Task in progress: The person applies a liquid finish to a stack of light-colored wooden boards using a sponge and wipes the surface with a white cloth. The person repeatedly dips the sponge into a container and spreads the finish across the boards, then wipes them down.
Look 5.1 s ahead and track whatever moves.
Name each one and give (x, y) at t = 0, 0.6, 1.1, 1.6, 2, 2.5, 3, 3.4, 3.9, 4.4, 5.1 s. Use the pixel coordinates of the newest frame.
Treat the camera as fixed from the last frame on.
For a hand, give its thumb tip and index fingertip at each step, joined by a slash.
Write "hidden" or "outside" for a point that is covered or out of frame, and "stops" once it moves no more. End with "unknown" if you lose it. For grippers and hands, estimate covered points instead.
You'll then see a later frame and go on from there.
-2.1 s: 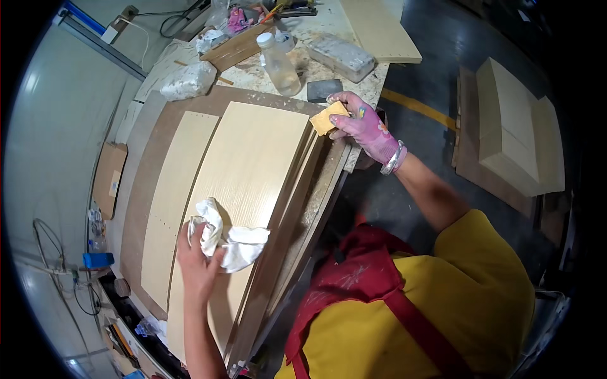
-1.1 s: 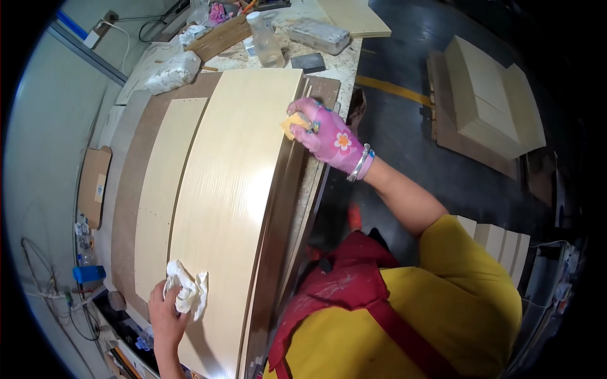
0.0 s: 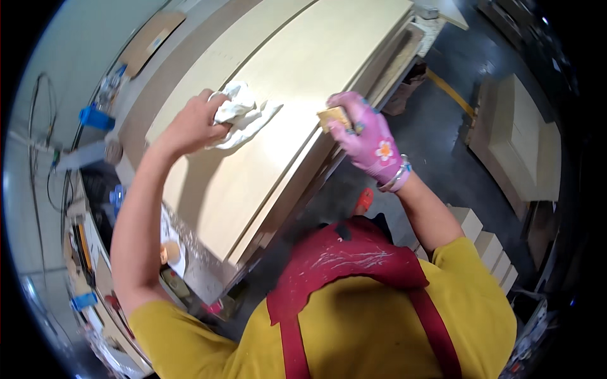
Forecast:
white cloth: (241, 113) (230, 138) (218, 144) (222, 253) (166, 228) (182, 161) (215, 115) (292, 27) outside (418, 17) (402, 30)
yellow sponge: (333, 119) (234, 258) (299, 114) (298, 53) (300, 55) (300, 55) (295, 58) (367, 18) (460, 51) (455, 31) outside
left hand: (224, 129)/(226, 104) (212, 150)/(213, 117) (208, 154)/(204, 126) (220, 260)/(204, 248) (171, 241)/(162, 234) (171, 177)/(164, 177) (207, 126)/(201, 119) (285, 32)/(282, 30) outside (406, 16)/(412, 9) (406, 39)/(408, 31)
right hand: (332, 119)/(335, 105) (239, 265)/(231, 251) (310, 109)/(305, 87) (300, 41)/(294, 42) (301, 45)/(295, 44) (301, 45)/(296, 44) (295, 53)/(289, 50) (373, 14)/(360, 10) (467, 51)/(463, 47) (463, 32)/(458, 28) outside

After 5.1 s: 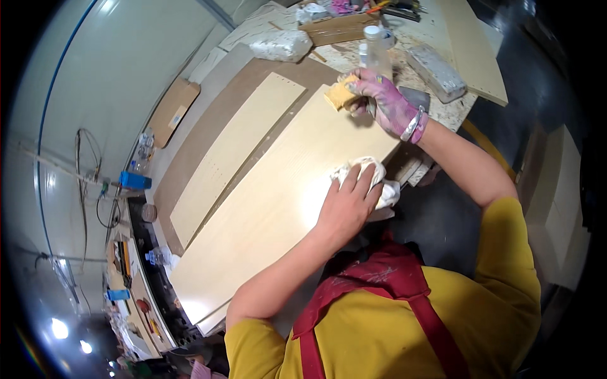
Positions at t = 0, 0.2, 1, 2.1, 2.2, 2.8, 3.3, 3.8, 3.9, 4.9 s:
white cloth: (370, 181) (317, 220) (218, 328) (188, 309) (190, 312) (169, 316) (228, 340) (218, 225) (272, 191) (295, 167)
yellow sponge: (341, 93) (335, 111) (362, 82) (346, 66) (347, 65) (345, 7) (396, 61) (380, 64) (369, 64) (365, 88)
wide light wooden board with drilled holes: (280, 194) (280, 194) (263, 217) (295, 202) (296, 207) (281, 182) (303, 206) (290, 208) stops
left hand: (368, 199)/(378, 182) (324, 234)/(332, 211) (207, 336)/(202, 334) (176, 289)/(181, 289) (176, 291)/(181, 290) (156, 302)/(157, 300) (171, 311)/(168, 310) (202, 216)/(196, 208) (261, 194)/(251, 182) (309, 173)/(303, 159)
right hand: (350, 82)/(346, 80) (342, 100)/(338, 96) (368, 76)/(360, 72) (352, 61)/(351, 59) (353, 59)/(351, 58) (356, 13)/(337, 15) (407, 64)/(395, 59) (388, 54)/(381, 51) (374, 53)/(371, 50) (359, 86)/(358, 73)

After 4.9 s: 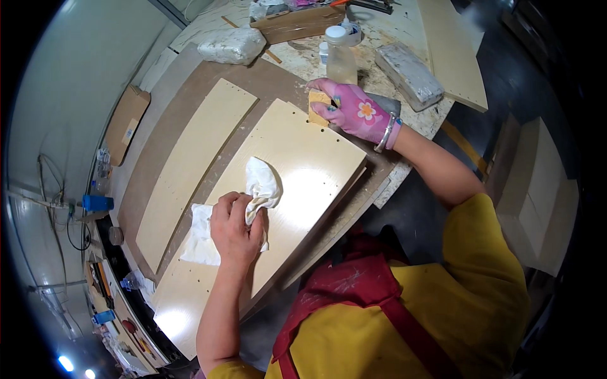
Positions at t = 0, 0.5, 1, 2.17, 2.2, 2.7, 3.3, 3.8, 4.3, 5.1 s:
white cloth: (242, 208) (239, 207) (239, 208) (181, 274) (181, 274) (181, 273) (182, 272) (182, 274) (181, 274) (271, 240)
yellow sponge: (320, 107) (395, 158) (334, 204) (300, 252) (293, 261) (317, 227) (315, 228) (320, 225) (339, 223) (328, 140)
left hand: (259, 212)/(250, 198) (256, 210)/(247, 196) (257, 209)/(247, 195) (181, 280)/(180, 271) (181, 282)/(180, 274) (182, 281)/(180, 274) (182, 281)/(180, 274) (182, 282)/(180, 274) (183, 279)/(181, 272) (277, 261)/(290, 250)
right hand: (313, 106)/(312, 87) (391, 154)/(390, 129) (331, 213)/(329, 192) (298, 250)/(308, 226) (287, 262)/(294, 241) (313, 230)/(316, 208) (312, 234)/(311, 213) (319, 231)/(313, 213) (332, 225)/(338, 200) (340, 130)/(337, 123)

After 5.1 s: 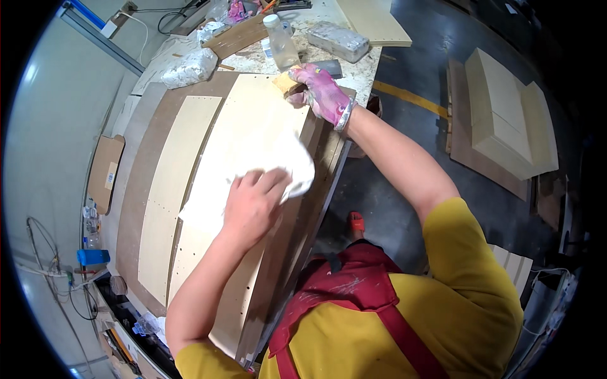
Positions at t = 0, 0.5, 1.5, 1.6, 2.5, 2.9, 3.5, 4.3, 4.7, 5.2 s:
white cloth: (266, 178) (177, 279) (176, 278) (177, 279) (179, 282) (176, 317) (175, 322) (206, 338) (218, 332) (205, 330)
yellow sponge: (286, 83) (313, 130) (265, 268) (258, 287) (246, 321) (259, 301) (208, 320) (151, 334) outside outside
left hand: (278, 201)/(286, 180) (183, 287)/(175, 285) (179, 283)/(174, 282) (179, 283)/(174, 282) (182, 279)/(177, 279) (183, 324)/(176, 321) (182, 325)/(176, 322) (224, 336)/(213, 330) (222, 322)/(207, 317) (222, 325)/(204, 321)
right hand: (293, 70)/(289, 71) (311, 129)/(314, 109) (267, 273)/(257, 260) (261, 293)/(250, 282) (251, 323)/(239, 320) (258, 300)/(255, 290) outside (143, 337)/(136, 323) outside (204, 378)/outside

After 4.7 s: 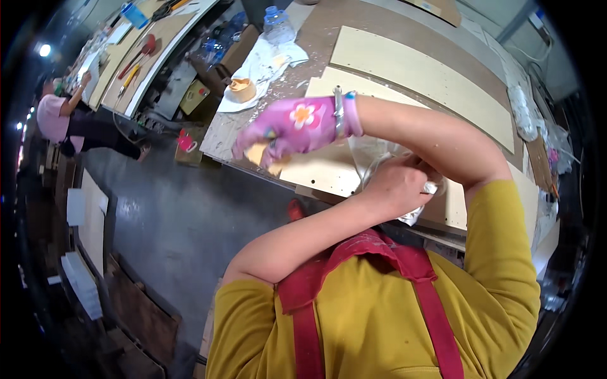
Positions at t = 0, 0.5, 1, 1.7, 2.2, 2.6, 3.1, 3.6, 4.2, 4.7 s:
white cloth: (391, 172) (392, 154) (389, 154) (352, 135) (340, 138) (334, 137) (356, 137) (414, 131) (410, 132) (410, 129)
yellow sponge: (265, 156) (267, 134) (282, 121) (318, 52) (318, 60) (348, 65) (435, 98) hidden hidden hidden
left hand: (425, 190)/(430, 171) (426, 192)/(432, 171) (419, 197)/(429, 176) (391, 162)/(392, 139) (380, 171)/(392, 147) (376, 171)/(388, 148) (373, 164)/(385, 144) (420, 161)/(434, 145) (404, 147)/(416, 133) (402, 141)/(413, 127)
right hand: (270, 161)/(242, 154) (275, 130)/(251, 140) (290, 116)/(262, 125) (314, 52)/(309, 37) (314, 65)/(315, 46) (348, 74)/(350, 60) (432, 108)/(437, 95) (446, 118)/(449, 106) (505, 156)/(508, 148) (536, 183)/(537, 176)

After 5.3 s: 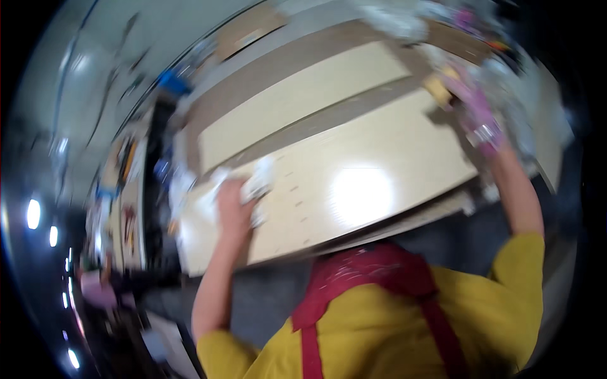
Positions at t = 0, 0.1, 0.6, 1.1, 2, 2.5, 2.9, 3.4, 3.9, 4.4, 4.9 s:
white cloth: (241, 189) (257, 170) (230, 179) (168, 222) (175, 258) (178, 211) (222, 184) (229, 128) (354, 117) (448, 68) (472, 159)
yellow sponge: (439, 88) (429, 113) (436, 122) (438, 120) (447, 111) (433, 119) (432, 124) (442, 119) (424, 123) (456, 155) (510, 116)
left hand: (255, 198)/(247, 183) (291, 178)/(281, 160) (237, 172)/(230, 166) (161, 217)/(155, 208) (162, 255)/(163, 254) (174, 220)/(172, 214) (214, 194)/(214, 183) (221, 146)/(227, 142) (343, 124)/(344, 111) (435, 71)/(433, 63) (473, 177)/(481, 168)
right hand: (445, 76)/(438, 64) (436, 98)/(428, 82) (441, 111)/(437, 100) (441, 112)/(438, 101) (451, 102)/(453, 91) (432, 112)/(436, 100) (432, 116)/(434, 104) (447, 111)/(446, 104) (434, 114)/(427, 107) (460, 150)/(456, 133) (524, 116)/(513, 100)

